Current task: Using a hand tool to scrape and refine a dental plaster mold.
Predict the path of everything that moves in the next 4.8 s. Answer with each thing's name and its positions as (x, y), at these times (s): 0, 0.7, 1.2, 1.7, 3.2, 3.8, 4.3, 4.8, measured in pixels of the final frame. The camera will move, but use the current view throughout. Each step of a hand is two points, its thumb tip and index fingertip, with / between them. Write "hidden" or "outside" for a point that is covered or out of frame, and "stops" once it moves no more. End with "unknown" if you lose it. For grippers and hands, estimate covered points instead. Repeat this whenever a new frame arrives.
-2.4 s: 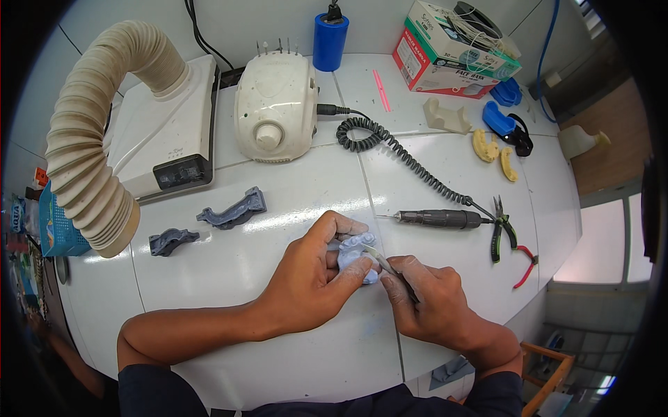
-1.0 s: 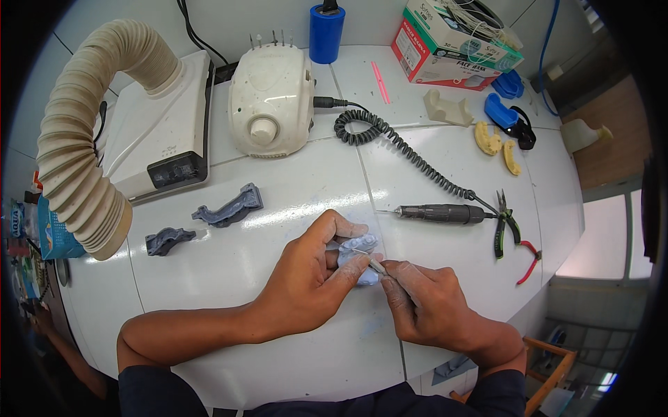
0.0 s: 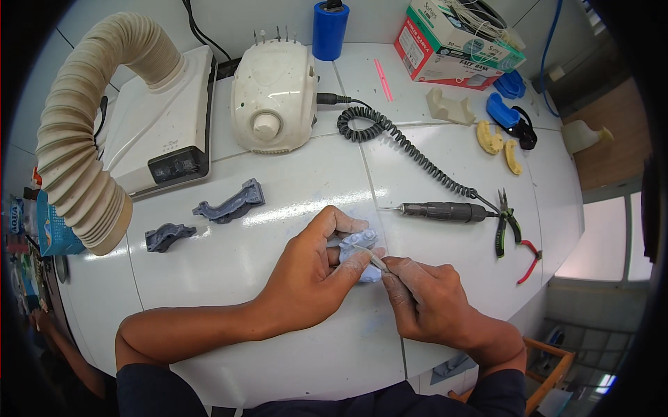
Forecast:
light blue dental plaster cast: (357, 254) (357, 254) (356, 253) (356, 253) (363, 237) (383, 295) (381, 309) (379, 304)
metal carving knife: (391, 274) (391, 274) (393, 272) (393, 274) (450, 216) (425, 332) (410, 342) (401, 339)
left hand: (364, 257)/(364, 233) (365, 258)/(363, 235) (364, 254)/(362, 233) (366, 255)/(362, 234) (368, 248)/(374, 216) (382, 313)/(397, 273) (380, 334)/(403, 276) (380, 320)/(401, 278)
right hand: (387, 284)/(385, 264) (387, 285)/(387, 270) (389, 283)/(386, 264) (388, 285)/(386, 268) (437, 217)/(428, 210) (419, 333)/(433, 321) (399, 340)/(413, 327) (392, 335)/(407, 322)

